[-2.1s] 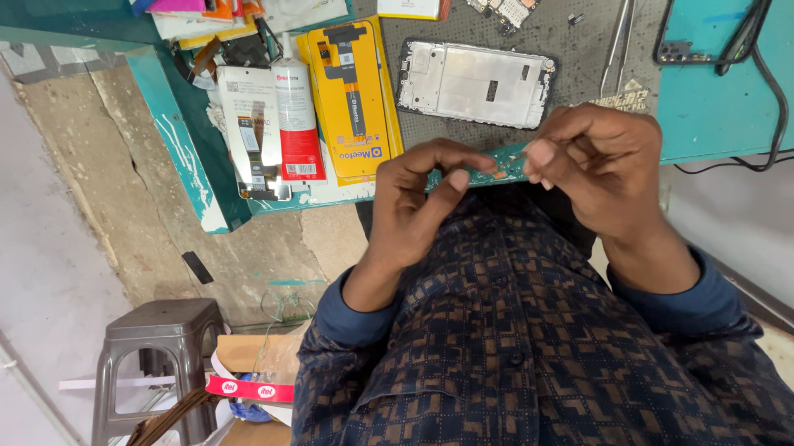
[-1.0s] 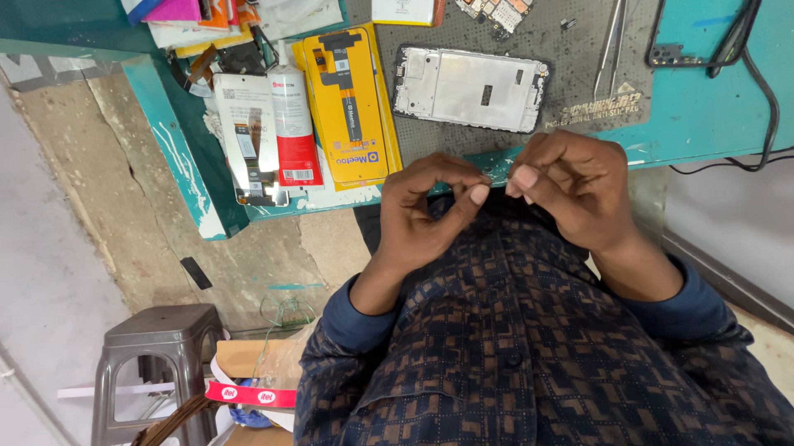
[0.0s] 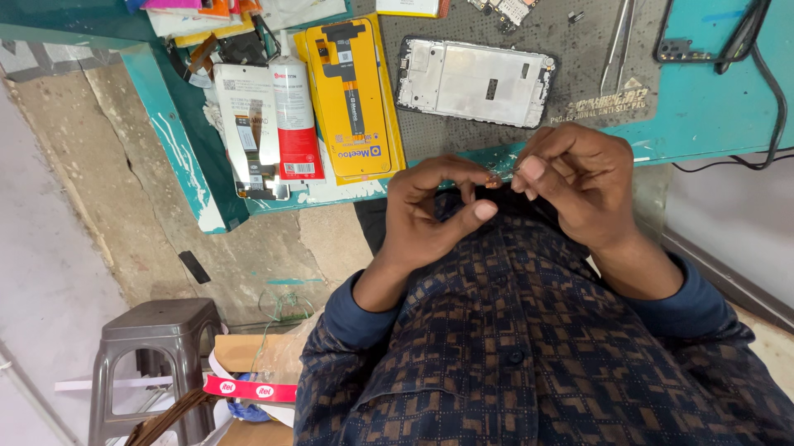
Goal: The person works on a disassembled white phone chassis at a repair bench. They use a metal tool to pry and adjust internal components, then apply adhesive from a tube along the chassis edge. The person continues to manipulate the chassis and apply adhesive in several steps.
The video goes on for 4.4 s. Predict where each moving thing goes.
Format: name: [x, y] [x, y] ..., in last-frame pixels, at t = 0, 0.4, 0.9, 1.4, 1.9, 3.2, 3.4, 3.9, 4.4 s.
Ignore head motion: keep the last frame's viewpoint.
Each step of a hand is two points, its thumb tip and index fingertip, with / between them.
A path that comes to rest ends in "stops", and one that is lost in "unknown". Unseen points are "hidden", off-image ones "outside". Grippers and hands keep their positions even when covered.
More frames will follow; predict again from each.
red and white glue tube: [295, 118] [295, 118] [295, 118] [291, 107] [335, 192] [454, 177] [490, 145] [575, 103] [525, 110]
white glue cap: [284, 42] [284, 42] [284, 42] [284, 41] [224, 171] [357, 164] [278, 136] [292, 126] [288, 140]
small orange flex cable: [504, 180] [506, 179] [566, 18] [581, 26] [570, 27] stops
left hand: [490, 203]/[485, 182] [491, 199]/[489, 179] [317, 102]/[273, 86] [315, 106]/[260, 82] [321, 209]/[284, 163] [380, 159]/[372, 145] [308, 131]/[297, 130] [310, 116]/[293, 115] [308, 128]/[298, 130]
right hand: [531, 162]/[534, 173] [530, 165]/[532, 175] [583, 20]/[585, 41] [607, 21]/[611, 33] [505, 188]/[492, 169] [529, 175]/[508, 162] [556, 156]/[538, 139] [643, 112]/[637, 86] [598, 104]/[592, 81]

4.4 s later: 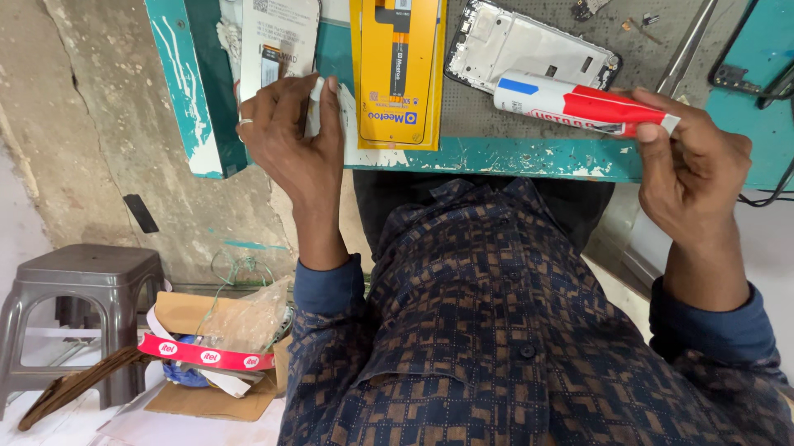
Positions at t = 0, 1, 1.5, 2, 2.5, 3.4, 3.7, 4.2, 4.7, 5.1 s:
red and white glue tube: [581, 108] [560, 107] [556, 109] [664, 94] [572, 42] [540, 105] [543, 143] [553, 180] stops
white glue cap: [316, 89] [314, 91] [314, 91] [344, 119] [574, 148] [582, 152] [680, 104] [644, 109] [642, 114] [644, 117]
left hand: [328, 82]/[316, 82] [326, 82]/[311, 85] [325, 81]/[310, 84] [367, 117]/[353, 114] [576, 165]/[582, 142] [563, 180]/[573, 133] [564, 240]/[569, 209] [564, 279]/[568, 248] [568, 282]/[571, 251] [566, 283]/[575, 249]
right hand: [643, 117]/[641, 92] [622, 119]/[622, 98] [619, 126]/[612, 103] [737, 106]/[723, 88] [567, 139]/[553, 112] [566, 163]/[592, 104] [679, 106]/[670, 95] [654, 118]/[670, 97] [650, 129]/[677, 95] [653, 127]/[681, 98]

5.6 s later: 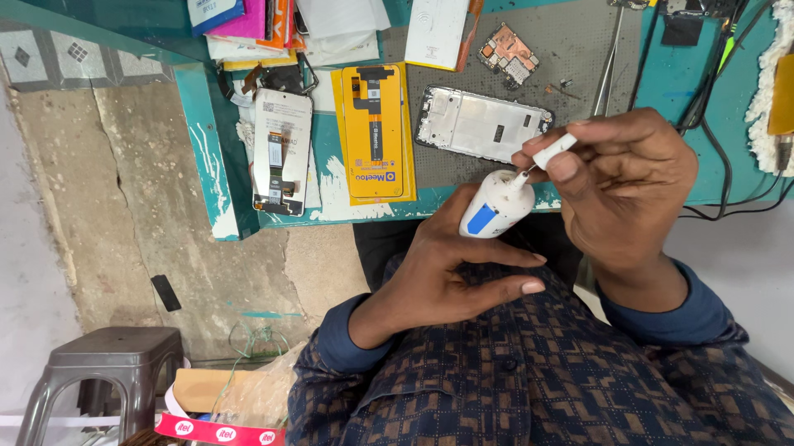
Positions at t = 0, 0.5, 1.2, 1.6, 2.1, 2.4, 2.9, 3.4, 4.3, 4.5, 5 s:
red and white glue tube: [495, 207] [491, 208] [481, 212] [464, 204] [285, 115] [316, 130] [307, 149] stops
white glue cap: [555, 150] [519, 163] [512, 184] [491, 176] [305, 70] [331, 87] [325, 83] stops
white phone chassis: [484, 125] [484, 125] [484, 125] [484, 125] [484, 125] [484, 125] [483, 127] [469, 165] [388, 118] [407, 118] [441, 103]
left hand: [535, 299]/[533, 267] [528, 295]/[531, 260] [517, 273]/[515, 242] [499, 253]/[493, 228] [292, 164]/[305, 85] [322, 157]/[283, 93] [353, 156]/[295, 108] [430, 164]/[421, 120] [353, 171]/[339, 134] [374, 171]/[341, 120] [399, 155]/[351, 101]
right hand: [565, 160]/[577, 132] [529, 185]/[535, 164] [508, 190]/[526, 177] [492, 183]/[501, 178] [508, 162]/[533, 112] [496, 174]/[526, 98] [511, 170]/[537, 101] [522, 213]/[544, 160] [570, 110]/[567, 101] [577, 105]/[576, 105] [563, 110]/[569, 91]

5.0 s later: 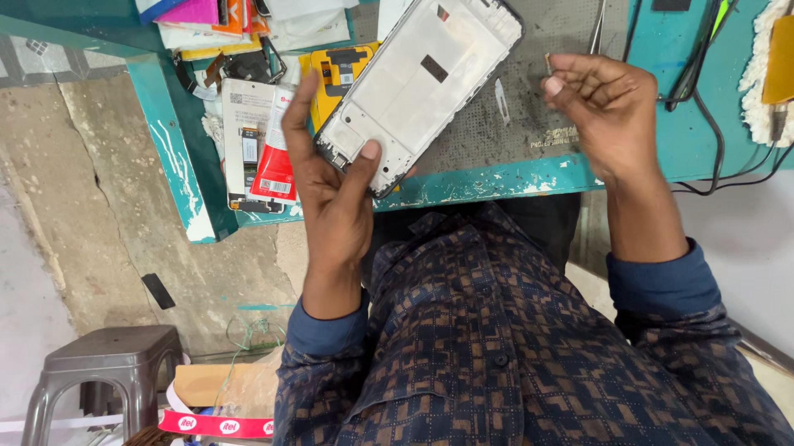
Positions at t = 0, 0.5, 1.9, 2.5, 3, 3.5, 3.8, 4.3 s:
white phone chassis: [419, 87] [493, 83] [511, 105] [504, 120] [502, 134] [511, 137] [510, 153] [450, 124]
small orange flex cable: [548, 67] hidden [469, 186] [481, 221] [483, 233] [497, 232] [494, 249] [474, 185]
left hand: [379, 145]/[323, 88] [442, 153]/[449, 145] [472, 171]/[468, 165] [463, 189]/[431, 113] [466, 197]/[436, 93] [471, 210]/[415, 75] [480, 247]/[458, 97] [466, 171]/[475, 145]
right hand: [550, 86]/[555, 65] [542, 187]/[544, 184] [514, 189]/[511, 175] [548, 214]/[536, 208] [573, 214]/[529, 225] [600, 221]/[543, 228] [585, 232]/[549, 241] [559, 177]/[536, 164]

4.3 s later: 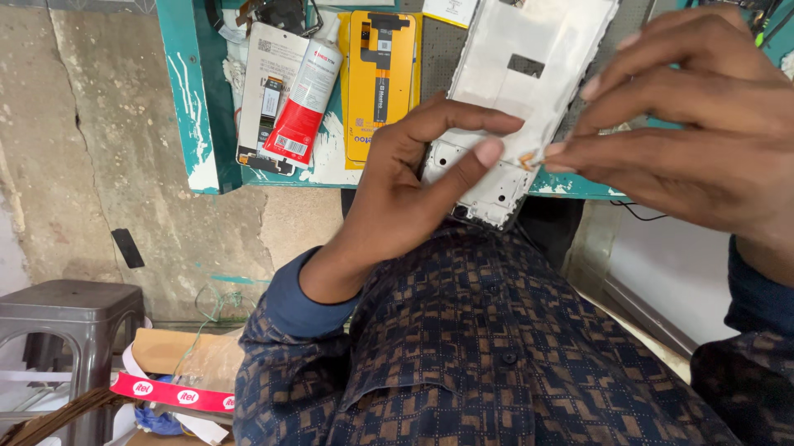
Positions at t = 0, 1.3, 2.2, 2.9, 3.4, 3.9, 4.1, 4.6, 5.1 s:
white phone chassis: [515, 93] [467, 66] [467, 32] [489, 44] [476, 54] [461, 62] [459, 61] [453, 65] [452, 66]
small orange flex cable: [530, 160] hidden [537, 89] [539, 88] [577, 93] [555, 107] [554, 108] [549, 109] [547, 116]
left hand: [497, 157]/[510, 132] [475, 134]/[438, 55] [523, 112]/[504, 78] [518, 113]/[488, 72] [506, 122]/[444, 53] [517, 132]/[423, 55] [516, 133]/[416, 52] [519, 137]/[416, 56] [524, 138]/[418, 59]
right hand: [584, 179]/[567, 161] [694, 78]/[694, 60] [560, 91]/[559, 76] [562, 99]/[571, 82] [582, 114]/[587, 100] [564, 120]/[570, 109] [561, 123]/[569, 110] stops

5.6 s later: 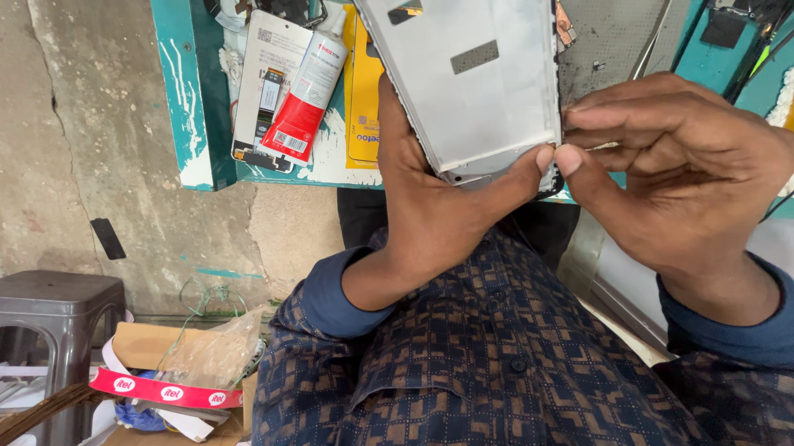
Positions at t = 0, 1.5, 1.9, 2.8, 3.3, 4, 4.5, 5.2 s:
white phone chassis: [469, 72] [457, 87] [445, 89] [437, 91] [433, 93] [438, 105] stops
small orange flex cable: [557, 142] [557, 146] [553, 126] [553, 150] [553, 151] [560, 156] stops
left hand: [546, 155]/[462, 73] [552, 159]/[521, 128] [542, 155]/[521, 137] [540, 165]/[521, 150] [540, 165]/[528, 151] [548, 176]/[531, 161] [542, 173]/[525, 158] [542, 177]/[524, 161]
right hand: [568, 152]/[582, 121] [564, 155]/[610, 89] [594, 146]/[602, 121] [557, 174]/[576, 150] [562, 176]/[584, 155] [556, 183]/[588, 156] [556, 185]/[588, 157] [549, 193]/[583, 161]

